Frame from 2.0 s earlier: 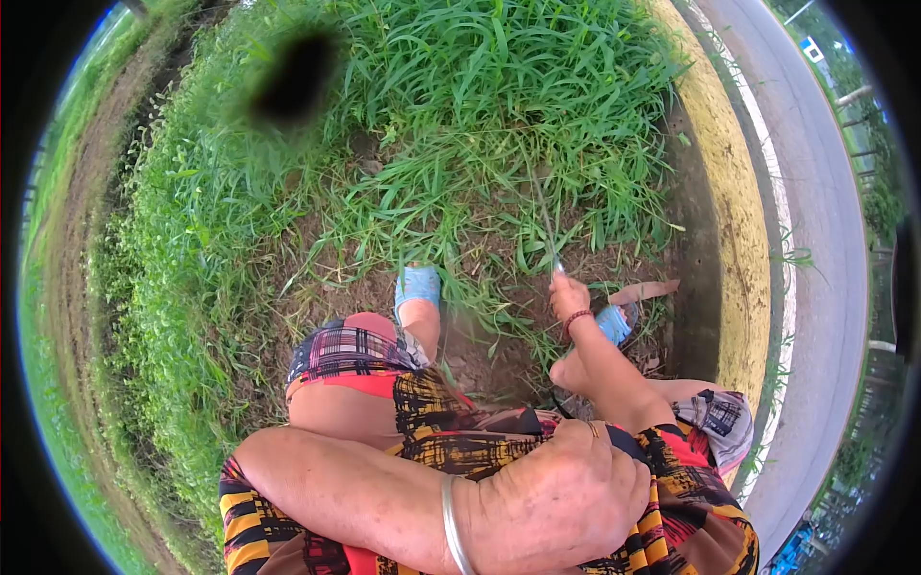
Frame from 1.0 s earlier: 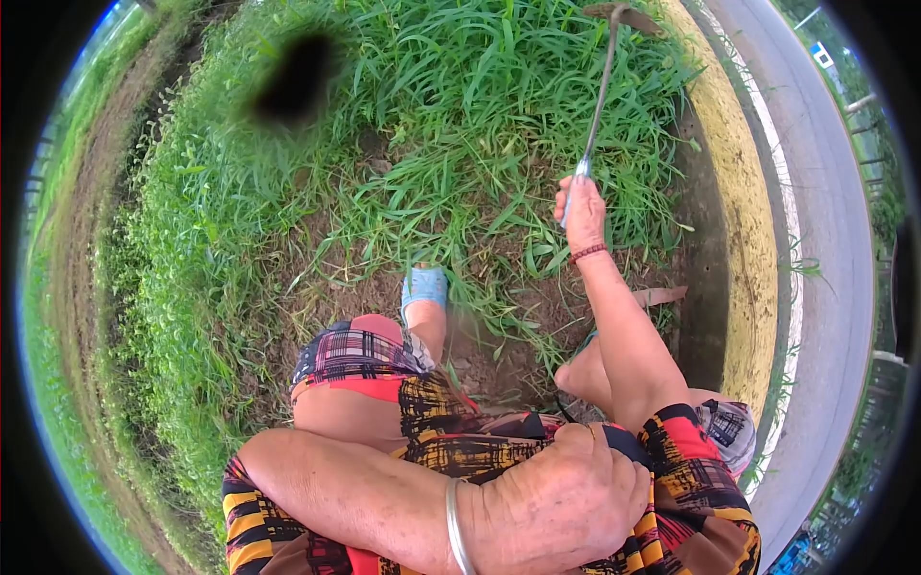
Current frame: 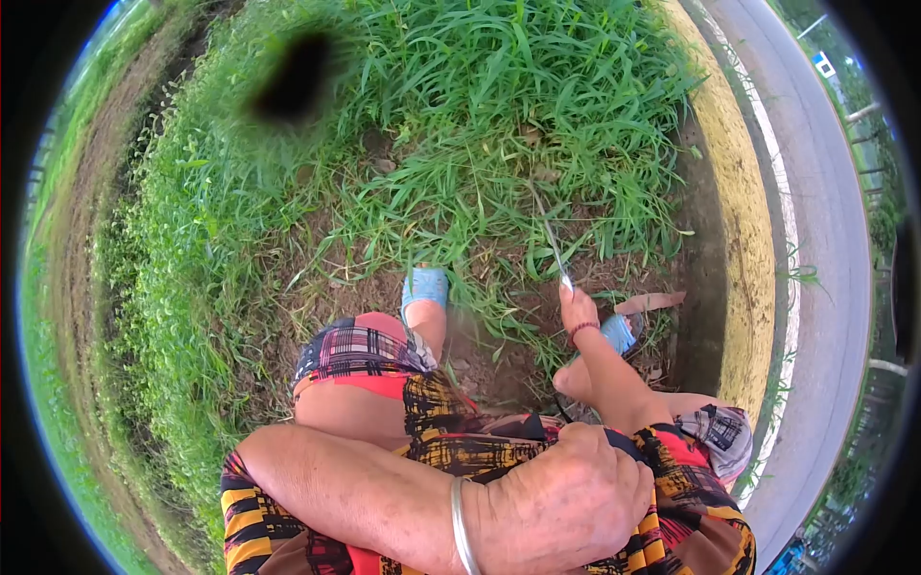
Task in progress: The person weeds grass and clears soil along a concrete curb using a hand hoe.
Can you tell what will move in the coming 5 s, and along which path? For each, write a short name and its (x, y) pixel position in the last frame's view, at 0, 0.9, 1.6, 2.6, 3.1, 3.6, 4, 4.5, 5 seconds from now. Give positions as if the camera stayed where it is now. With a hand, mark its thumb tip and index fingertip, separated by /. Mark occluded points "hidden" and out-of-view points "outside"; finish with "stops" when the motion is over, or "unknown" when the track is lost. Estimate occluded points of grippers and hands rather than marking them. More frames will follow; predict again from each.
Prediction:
metal hand hoe: (550, 233) (554, 212) (544, 216) (548, 135) (537, 200) (531, 254) (541, 121) (540, 226) (520, 187)
left hand: (616, 504)/(610, 482) (605, 508)/(603, 483) (605, 508)/(603, 483) (611, 510)/(607, 484) (601, 506)/(597, 479) (607, 506)/(600, 481) (605, 511)/(598, 487) (599, 499)/(587, 479) (611, 492)/(602, 469)
right hand: (563, 284)/(569, 298) (564, 261)/(563, 279) (558, 273)/(556, 288) (543, 210)/(536, 221) (553, 258)/(551, 272) (550, 317)/(555, 323) (552, 198)/(547, 214) (553, 276)/(559, 289) (534, 232)/(543, 245)

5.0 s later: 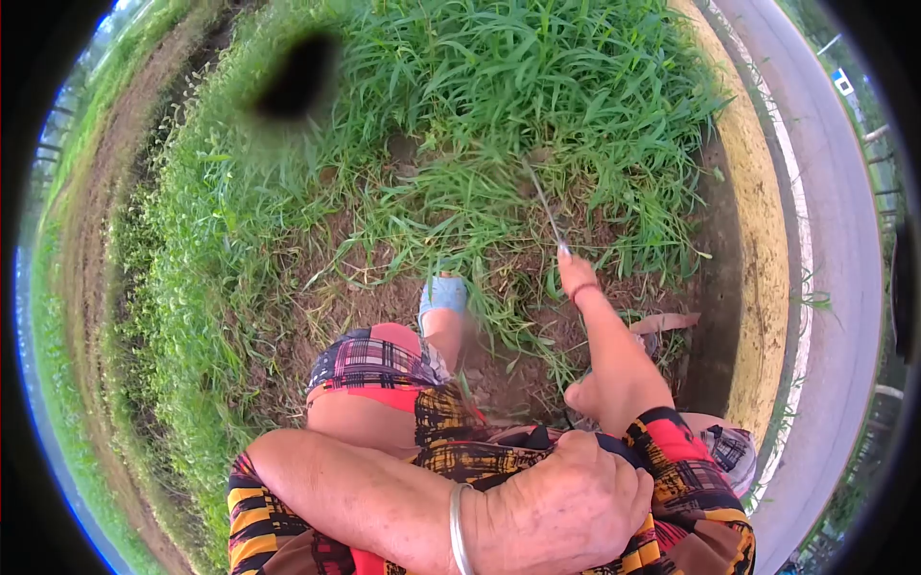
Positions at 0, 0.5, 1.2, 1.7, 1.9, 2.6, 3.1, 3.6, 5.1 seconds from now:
metal hand hoe: (543, 201) (575, 97) (560, 111) (572, 205) (552, 131) (522, 129) (564, 206) (559, 234) (593, 268)
left hand: (617, 515)/(609, 492) (616, 505)/(611, 481) (617, 497)/(608, 478) (609, 493)/(603, 473) (615, 500)/(609, 479) (611, 502)/(598, 475) (561, 493)/(546, 475) (573, 514)/(556, 491) (567, 528)/(562, 509)
right hand: (554, 247)/(563, 260) (580, 180)/(570, 191) (576, 191)/(566, 206) (599, 255)/(599, 276) (578, 205)/(572, 220) (553, 201)/(553, 214) (590, 255)/(592, 271) (582, 283)/(590, 296) (630, 308)/(640, 317)

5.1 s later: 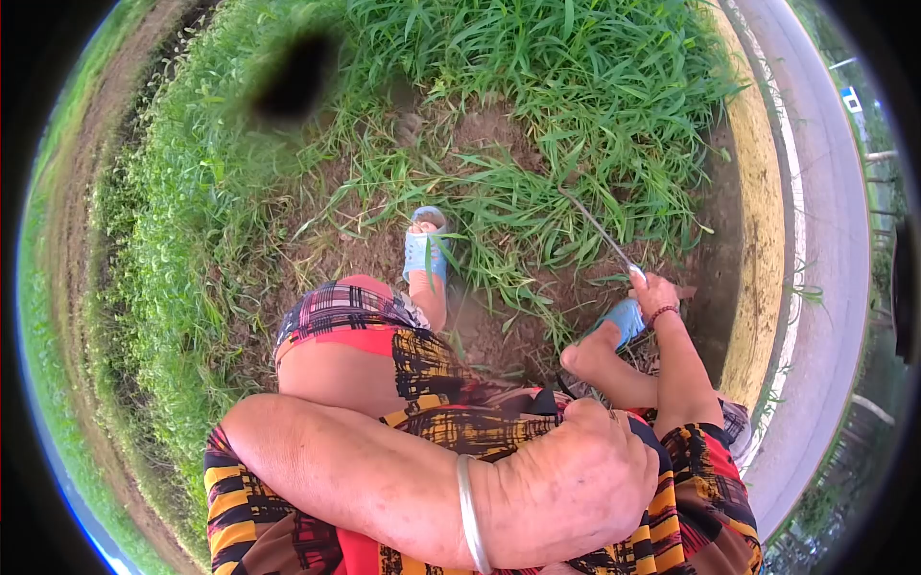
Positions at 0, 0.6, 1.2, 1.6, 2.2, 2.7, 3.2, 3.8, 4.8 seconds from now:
metal hand hoe: (597, 230) (556, 238) (560, 211) (533, 108) (511, 120) (564, 238) (531, 200) (481, 125) (569, 264)
left hand: (609, 489)/(604, 467) (621, 490)/(624, 463) (596, 487)/(613, 447) (590, 486)/(595, 449) (619, 475)/(642, 429) (614, 472)/(611, 448) (601, 475)/(605, 448) (601, 478)/(621, 433) (619, 165)/(602, 153)
right hand: (633, 273)/(641, 283) (546, 301)/(553, 310) (551, 270)/(560, 276) (543, 199)/(545, 216) (539, 201)/(530, 222) (576, 283)/(571, 303) (545, 263)/(547, 273) (513, 177)/(507, 194) (615, 291)/(631, 287)

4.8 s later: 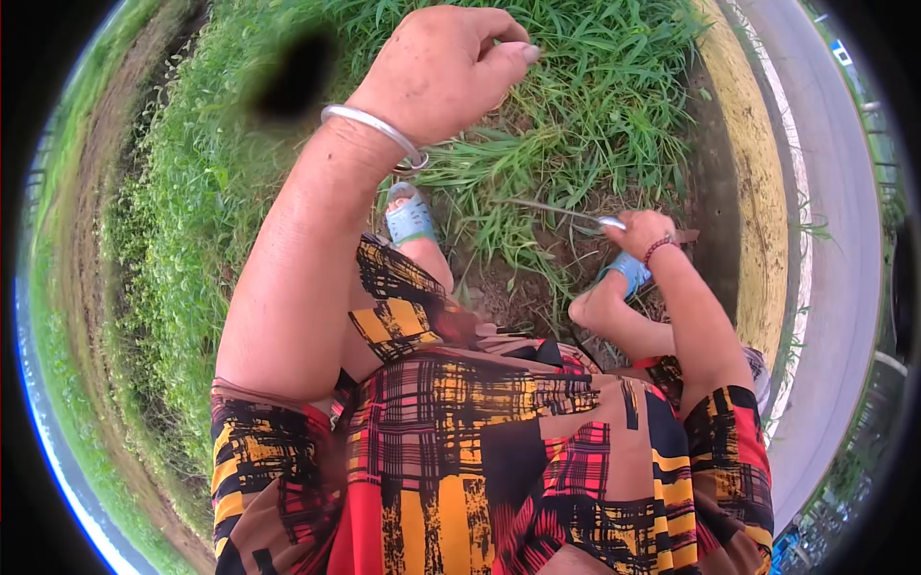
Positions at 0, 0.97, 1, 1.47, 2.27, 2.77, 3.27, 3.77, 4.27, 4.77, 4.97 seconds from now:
metal hand hoe: (558, 210) (626, 140) (634, 137) (577, 203) (557, 141) (531, 227) (392, 122) (516, 177) (528, 178) (638, 57) (552, 228)
left hand: (529, 57)/(521, 58) (701, 92)/(676, 77) (719, 97)/(693, 82) (646, 338)/(639, 328) (614, 351)/(610, 340) (596, 340)/(596, 330) (609, 297)/(604, 283) (598, 336)/(595, 318) (618, 302)/(617, 282) (638, 124)/(618, 98) (628, 93)/(611, 68)
right hand: (607, 230)/(625, 226) (627, 212)/(615, 221) (634, 203)/(619, 207) (601, 219)/(596, 233) (563, 212)/(558, 233) (553, 260)/(562, 273) (432, 166)/(436, 175) (558, 217)/(558, 214) (557, 211)/(556, 225) (600, 195)/(587, 214) (567, 268)/(562, 295)

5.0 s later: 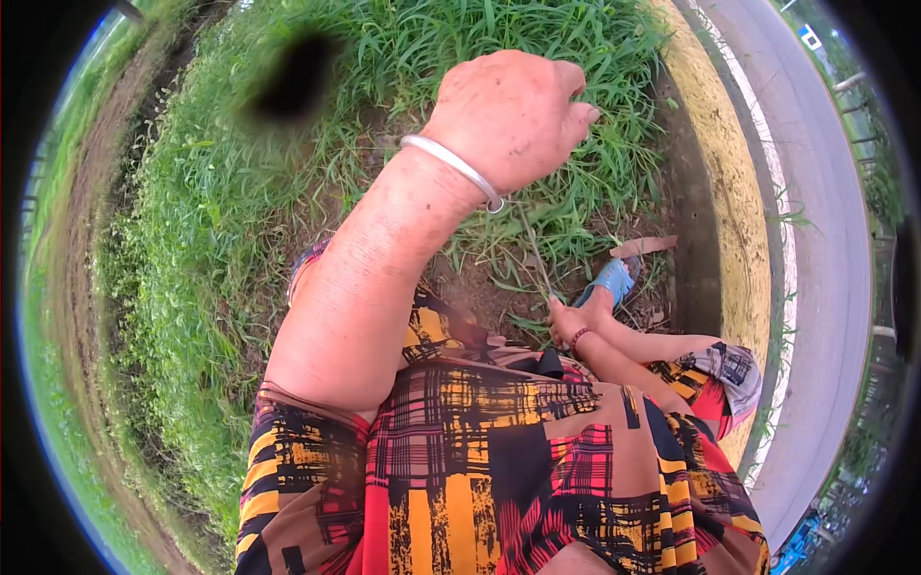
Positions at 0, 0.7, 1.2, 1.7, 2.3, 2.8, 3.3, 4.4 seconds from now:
metal hand hoe: (534, 247) (537, 253) (558, 194) (609, 143) (605, 135) (563, 210) (553, 236) (535, 270)
left hand: (583, 113)/(568, 93) (586, 124)/(573, 101) (576, 125)/(563, 102) (580, 124)/(569, 102) (579, 132)/(567, 107) (579, 135)/(563, 112) (577, 137)/(565, 113) (557, 124)/(547, 98)
right hand: (551, 284)/(549, 311) (553, 300)/(548, 321) (560, 239)/(558, 252) (585, 237)/(572, 249) (592, 232)/(573, 249) (575, 265)/(567, 283) (571, 282)/(572, 294) (589, 307)/(604, 302)

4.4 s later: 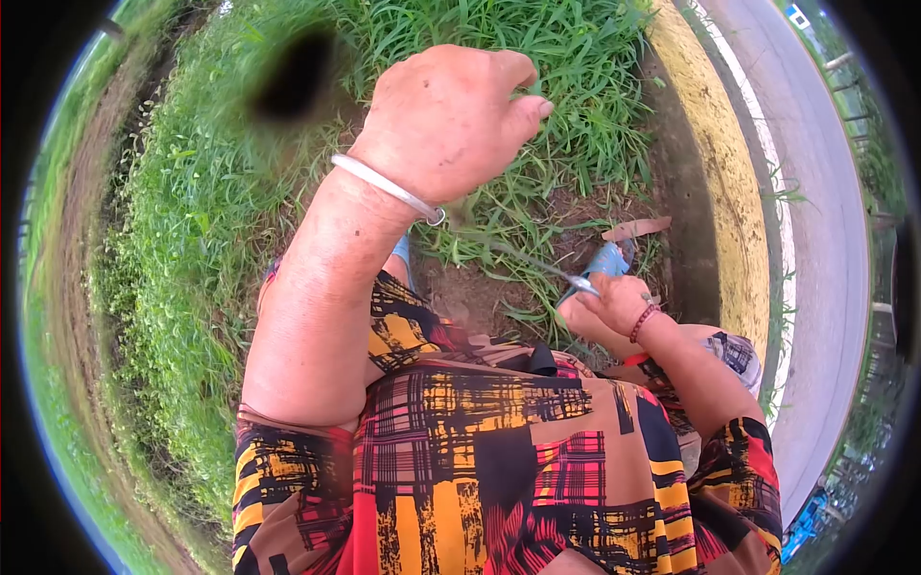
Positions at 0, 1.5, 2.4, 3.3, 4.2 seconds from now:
metal hand hoe: (525, 259) (516, 145) (558, 94) (541, 147) (559, 137)
left hand: (533, 105)/(521, 78) (497, 91)/(491, 60) (522, 121)/(513, 92) (587, 305)/(584, 288) (578, 307)/(578, 298)
right hand: (583, 295)/(598, 289) (542, 178)/(561, 186) (555, 185)/(545, 202) (544, 209)/(538, 226) (544, 215)/(547, 230)

